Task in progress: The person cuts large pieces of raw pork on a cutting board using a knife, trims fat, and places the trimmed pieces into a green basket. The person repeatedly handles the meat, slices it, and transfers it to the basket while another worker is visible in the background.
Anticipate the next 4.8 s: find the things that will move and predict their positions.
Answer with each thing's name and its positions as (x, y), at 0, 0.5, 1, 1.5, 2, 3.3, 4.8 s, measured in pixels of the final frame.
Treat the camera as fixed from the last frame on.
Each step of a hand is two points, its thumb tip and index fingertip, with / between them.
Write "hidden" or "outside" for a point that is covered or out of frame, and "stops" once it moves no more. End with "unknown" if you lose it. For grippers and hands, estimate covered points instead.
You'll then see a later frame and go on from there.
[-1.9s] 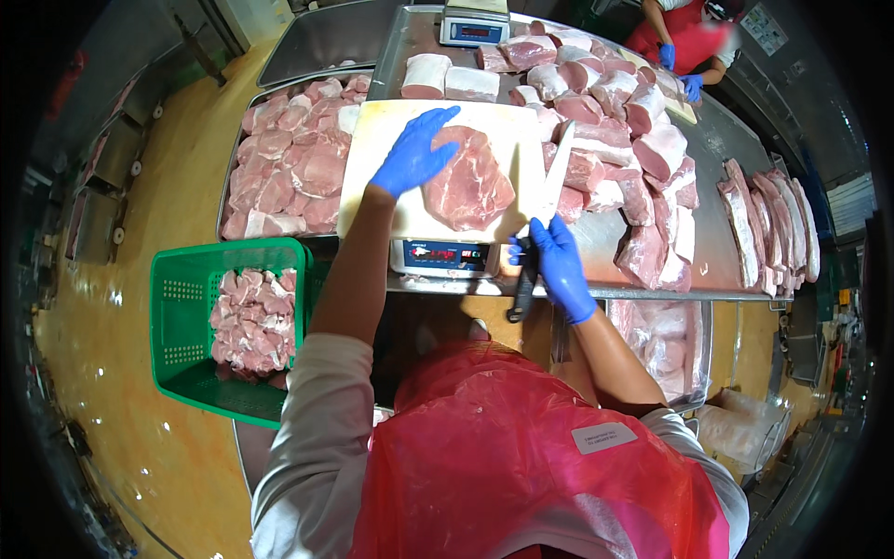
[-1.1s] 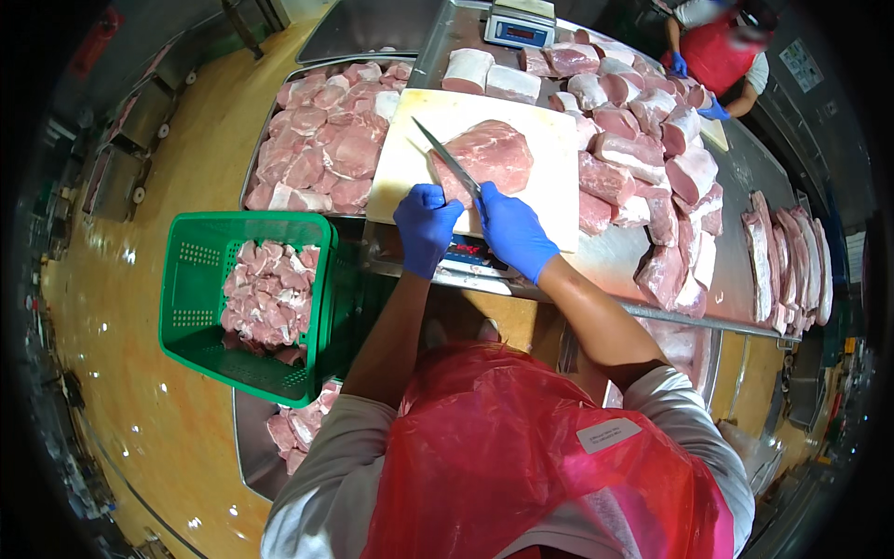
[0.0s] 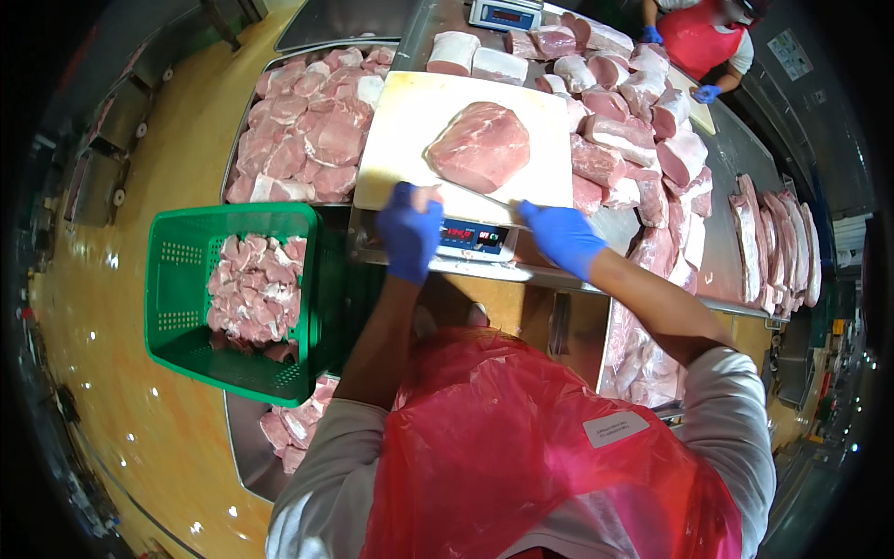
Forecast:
black-handled butcher knife: (503, 208) (549, 177) (468, 156) (529, 242) (477, 191) (511, 186) (584, 260)
rounded chunk of raw pork: (481, 145) (481, 145) (491, 144) (491, 149) (491, 149) (507, 149) (507, 153)
small pork trimming: (426, 197) (242, 291) hidden hidden hidden hidden hidden
small pork trimming: hidden hidden hidden hidden hidden (479, 164) (285, 210)
left hand: (426, 202)/(415, 195) (361, 162)/(356, 149) (452, 169)/(441, 165) (451, 167)/(432, 156) (456, 191)/(441, 184) (469, 166)/(460, 169) (285, 216)/(276, 215)
right hand: (533, 227)/(526, 210) (543, 206)/(549, 201) (483, 203)/(488, 191) (560, 282)/(560, 268) (503, 227)/(506, 214) (520, 227)/(527, 219) (600, 293)/(603, 282)

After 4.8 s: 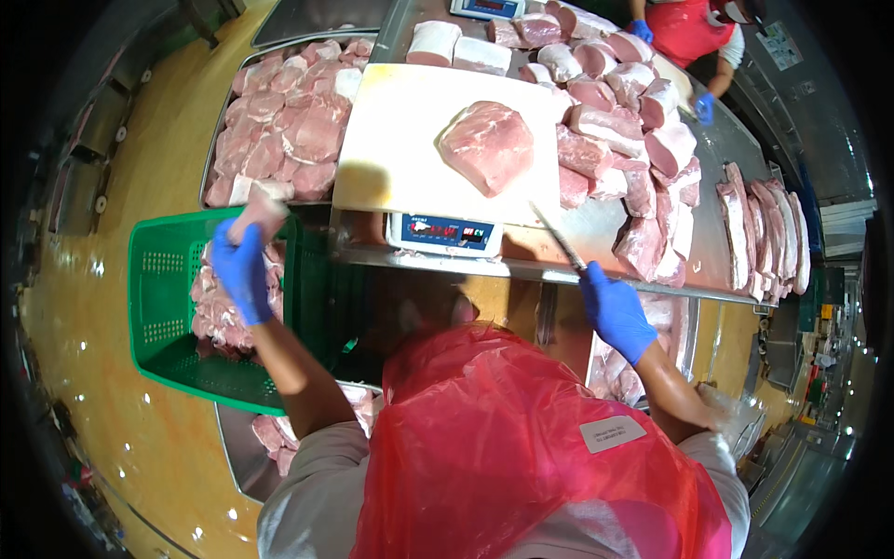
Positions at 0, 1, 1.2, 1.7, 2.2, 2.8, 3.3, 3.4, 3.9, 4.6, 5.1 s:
black-handled butcher knife: (570, 253) (520, 207) (446, 154) (533, 232) (443, 170) (561, 200) (560, 223) (535, 218) (435, 172) (490, 203) (483, 202)
rounded chunk of raw pork: (487, 145) (468, 140) (472, 136) (470, 140) (470, 140) (470, 140) (450, 137) (444, 138) (444, 138) (451, 141) (452, 145)
left hand: (260, 223)/(251, 222) (435, 173)/(427, 146) (436, 170)/(430, 170) (428, 181)/(414, 175) (436, 184)/(426, 186) (448, 154)/(421, 117) (407, 175)/(425, 159) (401, 173)/(405, 151) (399, 184)/(397, 188) (437, 185)/(431, 186) (430, 181)/(426, 183)
right hand: (588, 286)/(591, 275) (528, 245)/(536, 236) (471, 193)/(472, 181) (568, 271)/(565, 256) (468, 209)/(472, 193) (557, 237)/(566, 235) (562, 255)/(571, 253) (547, 256)/(553, 249) (466, 207)/(466, 194) (528, 236)/(525, 223) (518, 235)/(513, 222)

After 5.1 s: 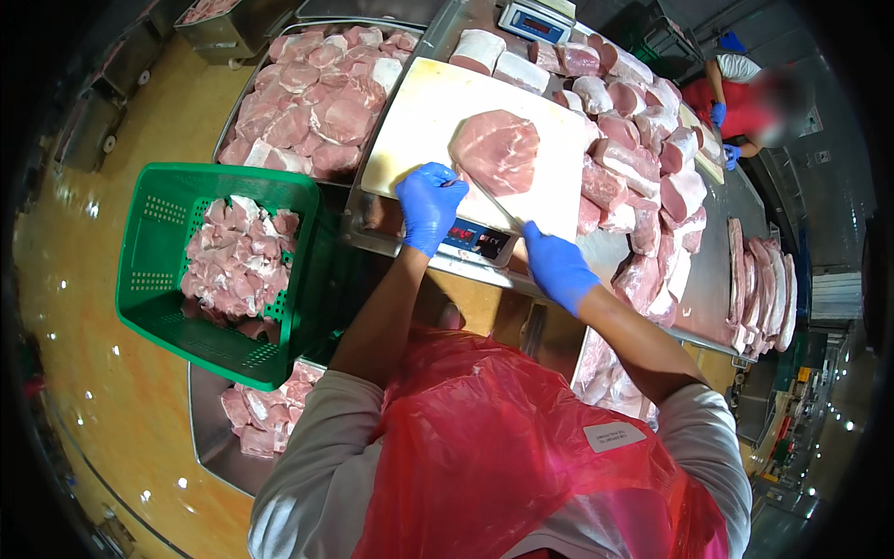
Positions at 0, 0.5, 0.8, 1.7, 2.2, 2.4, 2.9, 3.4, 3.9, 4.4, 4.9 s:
black-handled butcher knife: (506, 212) (472, 187) (513, 221) (604, 205) (559, 219) (557, 207) (587, 195) (645, 336) (640, 393) (655, 369) (645, 310)
rounded chunk of raw pork: (494, 151) (494, 151) (494, 151) (501, 153) (522, 191) (502, 211) (295, 106) hidden hidden hidden hidden
oblong raw pork loin piece: (637, 282) (637, 282) (637, 282) (637, 282) (637, 282) (637, 282) (637, 282) (637, 282) (634, 279) (632, 291) (556, 172)
small pork trimming: (458, 176) (431, 178) (414, 193) hidden hidden hidden hidden hidden hidden hidden hidden
left hand: (460, 182)/(455, 183) (421, 188)/(414, 191) (388, 185)/(385, 190) (521, 145)/(477, 103) (537, 201)/(498, 176) (508, 211)/(480, 174) (322, 108)/(320, 100) (586, 310)/(594, 287) (628, 280)/(616, 272) (623, 290)/(619, 289) (529, 179)/(529, 171)
right hand: (533, 250)/(531, 237) (496, 227)/(495, 212) (544, 253)/(538, 236) (593, 238)/(598, 236) (563, 204)/(556, 201) (549, 209)/(542, 207) (588, 196)/(572, 179) (643, 336)/(635, 329) (634, 394)/(628, 388) (652, 369)/(644, 365) (637, 314)/(632, 315)

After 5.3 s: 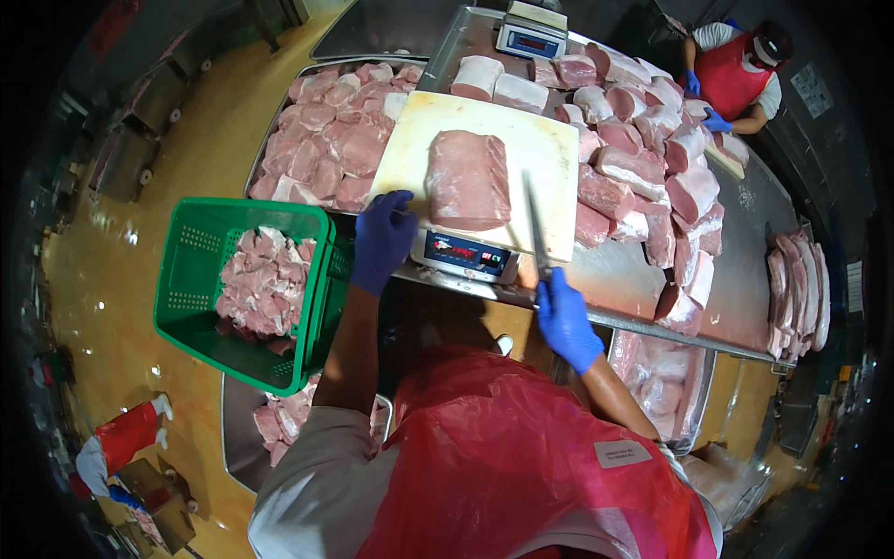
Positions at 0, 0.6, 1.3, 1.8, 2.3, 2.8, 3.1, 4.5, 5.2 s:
black-handled butcher knife: (539, 249) (487, 238) (491, 226) (591, 207) (540, 218) (467, 198) (537, 280) (514, 251) (540, 265)
oblong raw pork loin piece: (468, 179) (473, 178) (486, 180) (486, 180) (491, 182) (493, 178) (507, 190) stops
small pork trimming: hidden (450, 219) (466, 233) hidden hidden hidden hidden hidden hidden
small pork trimming: hidden hidden hidden hidden hidden hidden (454, 206) (477, 232) (235, 226)
left hand: (417, 211)/(413, 201) (441, 220)/(438, 215) (466, 234)/(459, 231) (339, 222)/(339, 211) (455, 189)/(445, 168) (465, 215)/(451, 216) (445, 208)/(430, 202) (479, 243)/(483, 261) (270, 227)/(287, 229)
right hand: (540, 286)/(547, 279) (505, 264)/(511, 256) (520, 255)/(519, 240) (587, 227)/(584, 226) (536, 242)/(539, 249) (490, 237)/(494, 226) (562, 309)/(561, 297) (534, 281)/(534, 268) (550, 310)/(556, 298)

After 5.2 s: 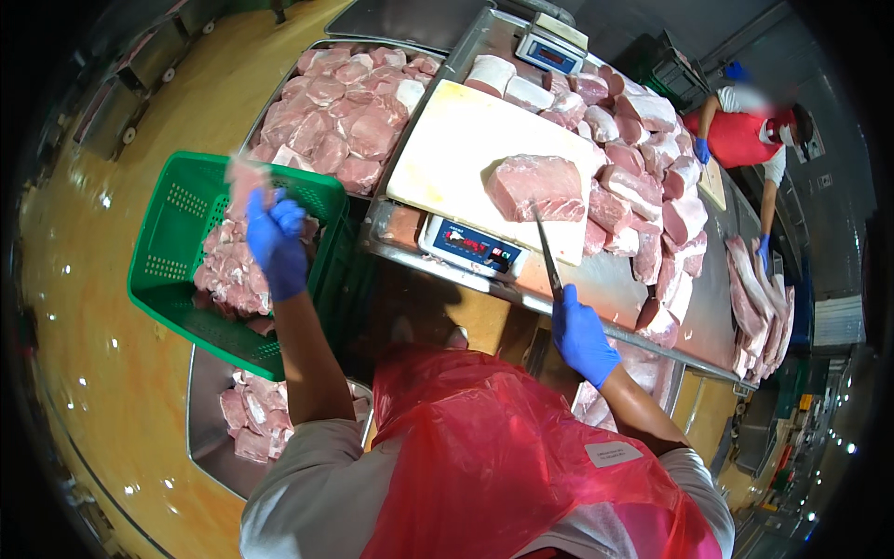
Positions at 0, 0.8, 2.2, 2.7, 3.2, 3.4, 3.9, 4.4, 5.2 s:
black-handled butcher knife: (550, 266) (521, 269) (528, 276) (484, 242) (525, 276) (588, 221) (601, 280) (479, 180) (498, 213)
oblong raw pork loin piece: (536, 189) (536, 189) (536, 189) (536, 189) (536, 189) (536, 189) (510, 169) (500, 161) (498, 166)
small pork trimming: hidden (496, 185) (418, 189) (400, 180) (235, 200) hidden hidden hidden hidden
left hand: (286, 189)/(304, 195) (490, 177)/(479, 168) (391, 189)/(390, 183) (371, 172)/(369, 150) (219, 206)/(212, 207) (476, 205)/(453, 165) (469, 193)/(495, 189) (466, 197)/(462, 192) (460, 218)/(455, 214)
right hand: (556, 309)/(562, 298) (535, 325)/(538, 314) (541, 315)/(543, 306) (481, 272)/(483, 262) (545, 315)/(546, 309) (585, 248)/(587, 250) (595, 299)/(597, 303) (498, 221)/(501, 211) (529, 251)/(525, 231)

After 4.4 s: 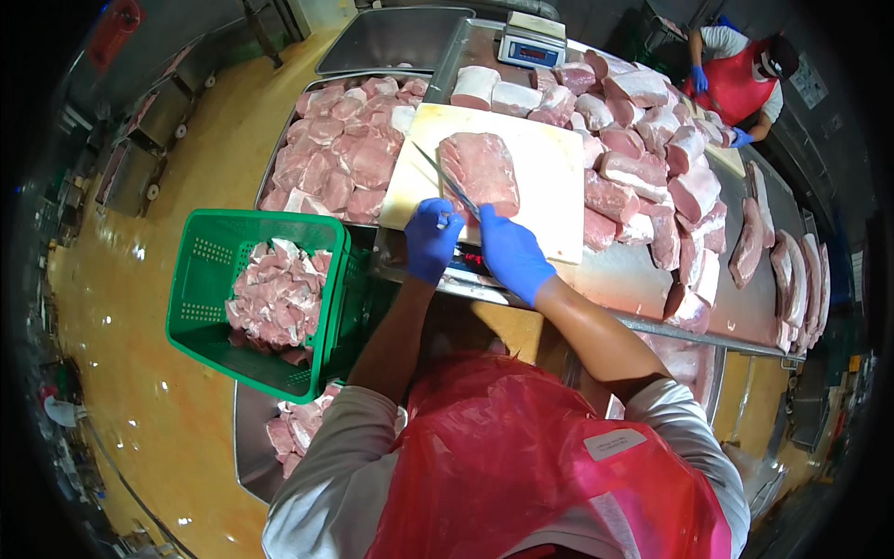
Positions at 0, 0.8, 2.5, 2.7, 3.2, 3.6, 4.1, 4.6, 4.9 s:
black-handled butcher knife: (462, 197) (488, 226) (578, 230) (587, 234) (482, 188) (539, 285) (470, 182) (533, 269) (479, 220)
oblong raw pork loin piece: (479, 175) (482, 179) (486, 181) (499, 178) (504, 175) (494, 184) stops
small pork trimming: hidden hidden hidden hidden hidden (464, 198) (464, 207) (443, 217) (449, 233)
left hand: (456, 215)/(451, 212) (453, 236)/(447, 234) (481, 192)/(453, 157) (494, 209)/(500, 159) (479, 205)/(469, 206) (452, 202)/(451, 204) (469, 215)/(463, 227) (432, 220)/(432, 224) (435, 238)/(440, 234)
right hand: (488, 233)/(490, 223) (525, 258)/(518, 239) (571, 261)/(578, 261) (585, 264)/(593, 262) (501, 230)/(504, 219) (559, 322)/(559, 306) (484, 221)/(489, 207) (559, 306)/(560, 294) (503, 255)/(503, 241)

